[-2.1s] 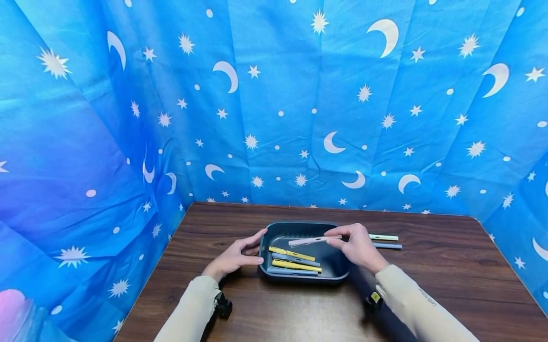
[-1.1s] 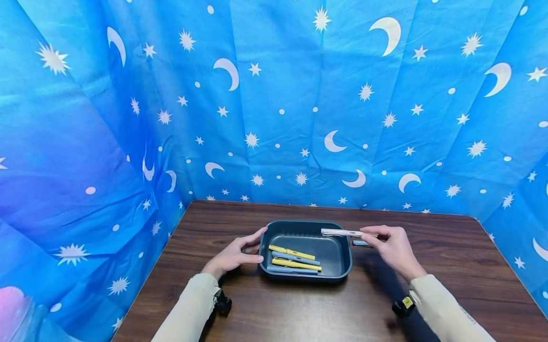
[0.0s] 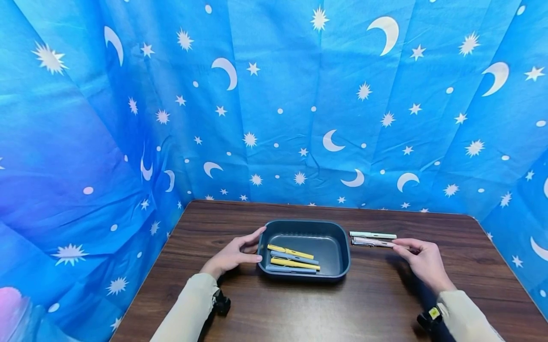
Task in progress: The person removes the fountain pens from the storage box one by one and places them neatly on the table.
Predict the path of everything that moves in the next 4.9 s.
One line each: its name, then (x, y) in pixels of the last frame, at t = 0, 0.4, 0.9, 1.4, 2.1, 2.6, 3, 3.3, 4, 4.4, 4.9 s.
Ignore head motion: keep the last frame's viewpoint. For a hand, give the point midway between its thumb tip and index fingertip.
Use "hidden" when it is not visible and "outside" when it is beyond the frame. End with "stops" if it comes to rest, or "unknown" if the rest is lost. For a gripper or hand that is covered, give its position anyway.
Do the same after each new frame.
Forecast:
pale pink fountain pen: (378, 243) (380, 250) (378, 256) (378, 257) (379, 256) (378, 255) (378, 255) (379, 256) (377, 255) stops
right hand: (378, 241) (377, 247) (376, 251) (375, 253) (374, 253) (373, 252) (373, 251) (374, 252) (374, 251) (378, 246) (371, 241)

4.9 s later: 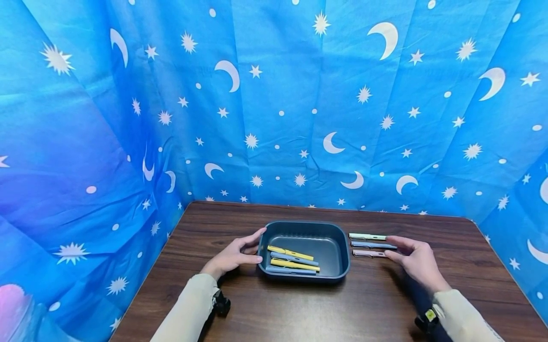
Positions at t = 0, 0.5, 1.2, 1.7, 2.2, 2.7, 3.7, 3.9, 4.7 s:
right hand: (371, 242) (358, 238) (331, 233) (310, 233) (299, 237) (292, 242) (290, 248) stops

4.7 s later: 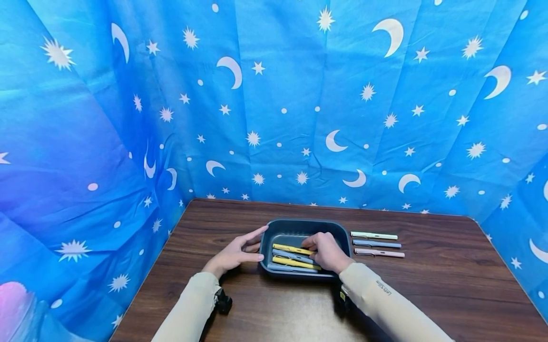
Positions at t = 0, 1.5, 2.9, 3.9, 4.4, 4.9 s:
yellow fountain pen: (296, 250) (301, 242) (332, 241) (374, 247) (384, 255) (382, 262)
right hand: (292, 248) (295, 240) (327, 240) (369, 247) (380, 253) (377, 259)

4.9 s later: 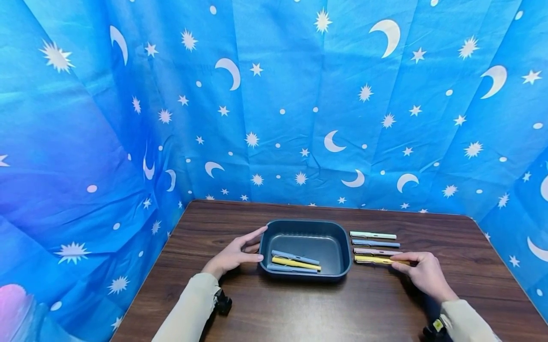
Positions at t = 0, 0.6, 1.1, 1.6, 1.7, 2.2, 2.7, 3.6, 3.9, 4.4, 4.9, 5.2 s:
right hand: (376, 258) (376, 260) (376, 262) (375, 262) (376, 262) (375, 261) (374, 260) (376, 259) (375, 257) (374, 247) (363, 239) (351, 236)

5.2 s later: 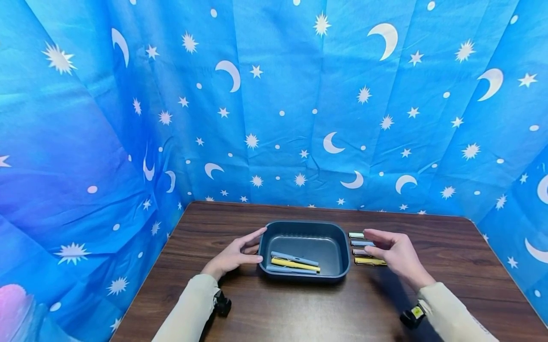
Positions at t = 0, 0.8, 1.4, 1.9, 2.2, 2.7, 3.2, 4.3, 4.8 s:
right hand: (350, 237) (310, 232) (294, 238) (291, 247) (291, 253) (290, 254) (291, 254) (291, 250) (293, 245)

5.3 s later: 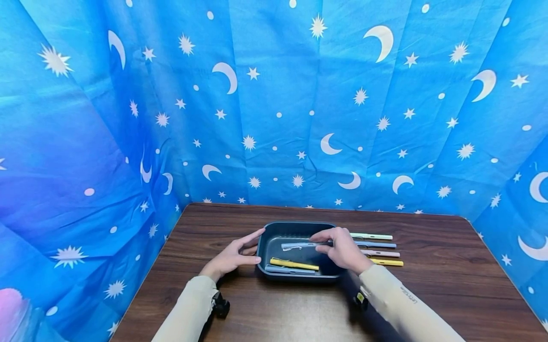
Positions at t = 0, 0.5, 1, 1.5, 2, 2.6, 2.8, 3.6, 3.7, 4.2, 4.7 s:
blue-gray fountain pen: (307, 245) (322, 239) (338, 237) (361, 239) (376, 248) (381, 265) (382, 268) stops
right hand: (300, 242) (315, 238) (332, 236) (356, 239) (370, 249) (374, 263) (374, 267) (373, 272) stops

